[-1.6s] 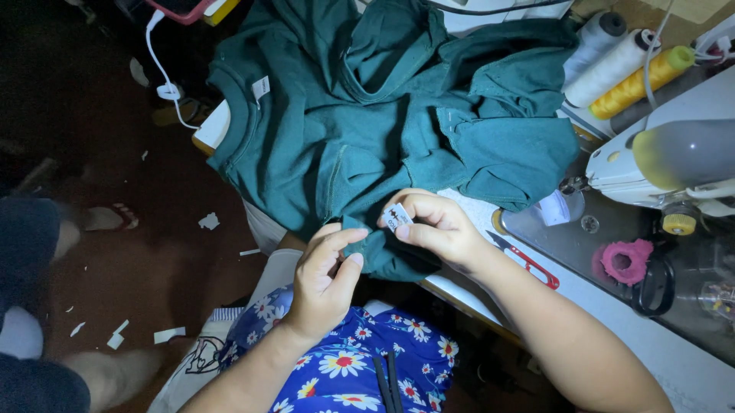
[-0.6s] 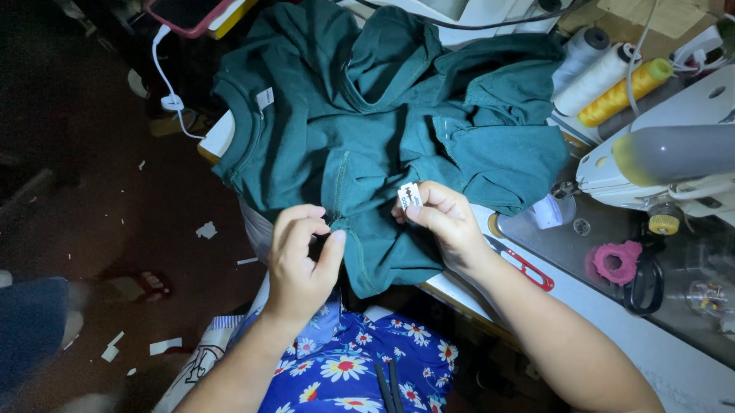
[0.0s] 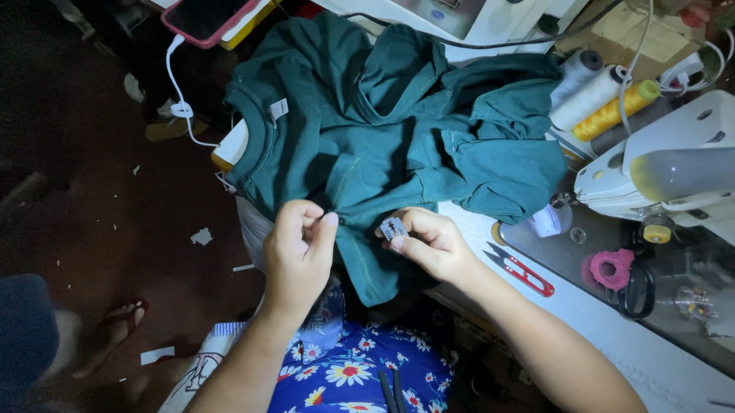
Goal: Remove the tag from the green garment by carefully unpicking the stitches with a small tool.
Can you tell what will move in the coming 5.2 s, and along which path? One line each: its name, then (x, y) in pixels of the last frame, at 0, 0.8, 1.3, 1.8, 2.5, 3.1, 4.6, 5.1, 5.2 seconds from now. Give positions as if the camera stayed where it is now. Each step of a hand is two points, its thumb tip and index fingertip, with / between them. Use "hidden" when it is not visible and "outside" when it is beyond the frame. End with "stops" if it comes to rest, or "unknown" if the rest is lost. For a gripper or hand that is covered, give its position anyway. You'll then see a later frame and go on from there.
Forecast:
green T-shirt: (388, 153) (392, 155) (391, 156) (398, 154) stops
razor blade: (394, 229) (387, 215) (382, 224) (383, 227) (396, 222) (420, 221) (413, 235) stops
left hand: (330, 217)/(319, 217) (357, 234)/(353, 249) (355, 238)/(358, 252) (364, 241)/(367, 254) (370, 239)/(372, 254) (394, 229)/(387, 240) (394, 243)/(385, 246) (391, 244)/(380, 247) (390, 244)/(379, 247)
right hand: (389, 239)/(397, 249) (386, 226)/(392, 234) (381, 233)/(394, 243) (382, 236)/(393, 245) (397, 230)/(413, 236) (419, 228)/(429, 239) (416, 240)/(424, 248) (424, 236)/(434, 247) (422, 239)/(432, 248)

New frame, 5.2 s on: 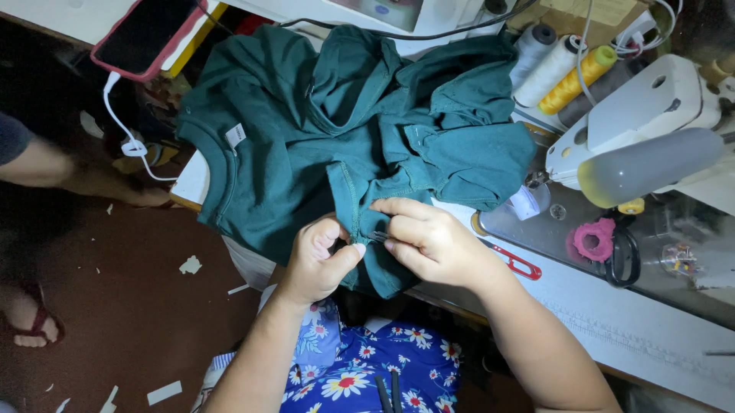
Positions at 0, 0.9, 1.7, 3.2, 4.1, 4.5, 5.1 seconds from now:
green T-shirt: (349, 153) (348, 152) (361, 158) (365, 164) stops
razor blade: (379, 236) (379, 214) (428, 189) (431, 234) (429, 236) (426, 237) (427, 225)
left hand: (358, 247)/(347, 252) (359, 237)/(347, 244) (417, 202)/(394, 208) (405, 242)/(393, 244) (402, 245)/(393, 245) stops
right hand: (385, 239)/(396, 246) (379, 217)/(394, 227) (425, 197)/(435, 206) (437, 234)/(446, 248) (436, 237)/(443, 248) (432, 238)/(441, 251) (433, 226)/(443, 240)

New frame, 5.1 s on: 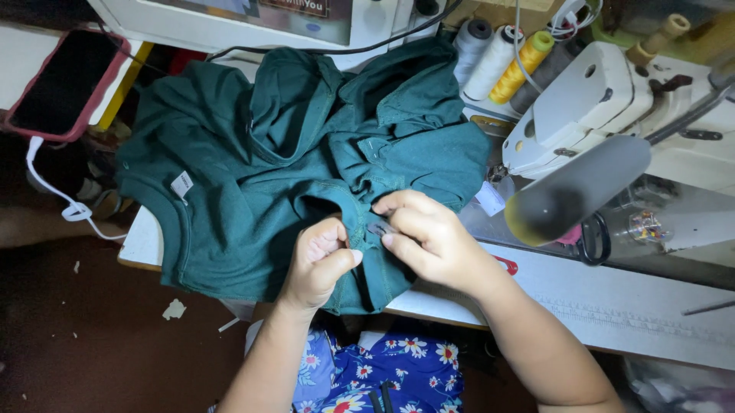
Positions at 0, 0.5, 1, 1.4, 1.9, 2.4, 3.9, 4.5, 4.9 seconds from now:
left hand: (359, 255)/(348, 255) (368, 239)/(348, 246) (362, 240)/(350, 245) (365, 250)/(352, 255) (361, 250)/(349, 256) (361, 254)/(351, 258) stops
right hand: (385, 231)/(399, 242) (374, 236)/(386, 246) (382, 224)/(395, 239) (384, 245)/(394, 255) (381, 245)/(390, 253) (384, 244)/(395, 255) (379, 246)/(392, 256) (378, 246)/(395, 256) (384, 240)/(402, 253)

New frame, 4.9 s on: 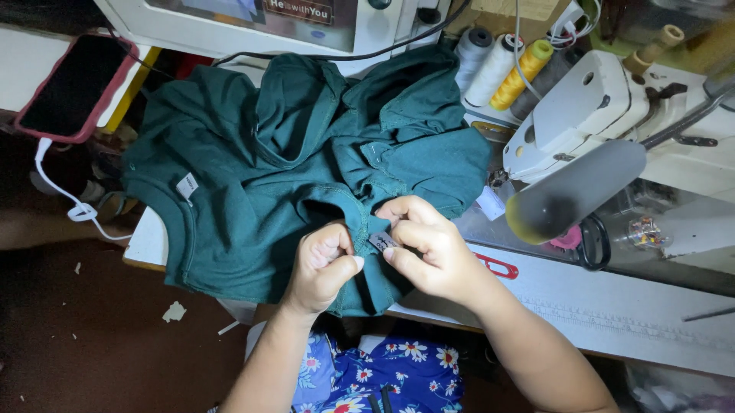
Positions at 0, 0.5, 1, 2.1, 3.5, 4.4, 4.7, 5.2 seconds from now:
green T-shirt: (308, 184) (311, 183) (306, 181) (311, 168) stops
razor blade: (382, 242) (380, 251) (384, 229) (391, 304) (380, 286) (396, 301) (399, 305) (389, 299)
left hand: (361, 263)/(351, 263) (364, 267)/(356, 266) (361, 262)/(351, 261) (319, 257)/(310, 267) (354, 286)/(359, 296) (371, 301)/(369, 308) stops
right hand: (385, 245)/(404, 257) (385, 252)/(399, 262) (388, 236)/(404, 246) (391, 313)/(402, 317) (385, 293)/(396, 306) (397, 304)/(405, 313) (401, 311)/(411, 326) (391, 302)/(393, 313)

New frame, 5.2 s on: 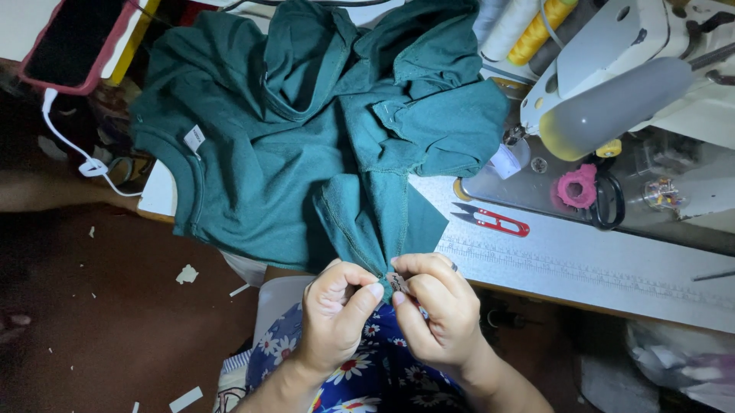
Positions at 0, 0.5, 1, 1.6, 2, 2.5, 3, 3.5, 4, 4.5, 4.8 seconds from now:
razor blade: (399, 283) (395, 276) (395, 279) (397, 274) (399, 273) (408, 272) (395, 280) (394, 273) (390, 272) stops
left hand: (377, 285)/(376, 290) (378, 285)/(375, 290) (371, 285)/(369, 291) (369, 285)/(367, 291) (376, 284)/(364, 269) (364, 266)/(367, 271) (368, 271)/(372, 276) (369, 272)/(371, 284) stops
right hand: (401, 287)/(403, 298) (399, 281)/(404, 294) (398, 285)/(409, 300) (400, 282)/(406, 295) (404, 279)/(419, 295) (412, 277)/(424, 292) (404, 289)/(405, 299) (404, 278)/(412, 295) (400, 278)/(406, 291) (403, 277)/(409, 295) (398, 274)/(403, 291)

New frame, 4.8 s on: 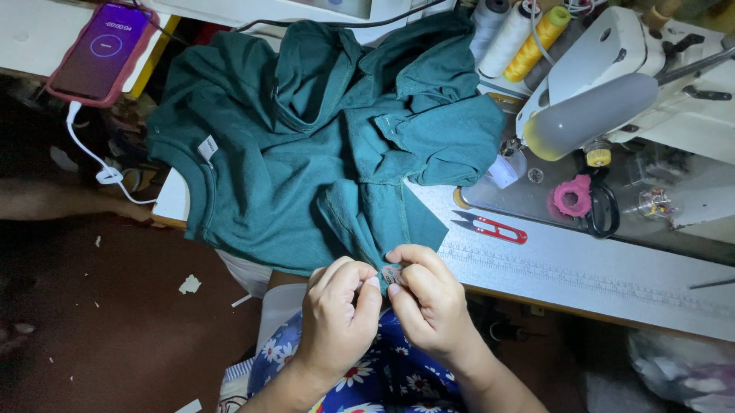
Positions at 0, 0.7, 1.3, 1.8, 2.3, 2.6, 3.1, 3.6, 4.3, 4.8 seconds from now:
razor blade: (392, 275) (396, 283) (391, 276) (387, 276) (386, 275) (385, 275) (398, 277) (387, 305) (412, 286) (416, 281)
left hand: (369, 276)/(371, 288) (367, 271)/(367, 282) (365, 276)/(370, 286) (367, 276)/(370, 288) (368, 275)/(371, 290) (369, 277)/(369, 291) (362, 276)/(367, 290) (359, 273)/(362, 281) (369, 278)/(359, 268) (378, 274)/(374, 277)
right hand: (399, 281)/(405, 297) (398, 290)/(411, 305) (396, 282)/(399, 295) (393, 281)/(399, 293) (392, 281)/(397, 293) (387, 279)/(397, 296) (399, 284)/(410, 302) (395, 310)/(407, 321) (410, 294)/(418, 305) (415, 288)/(424, 304)

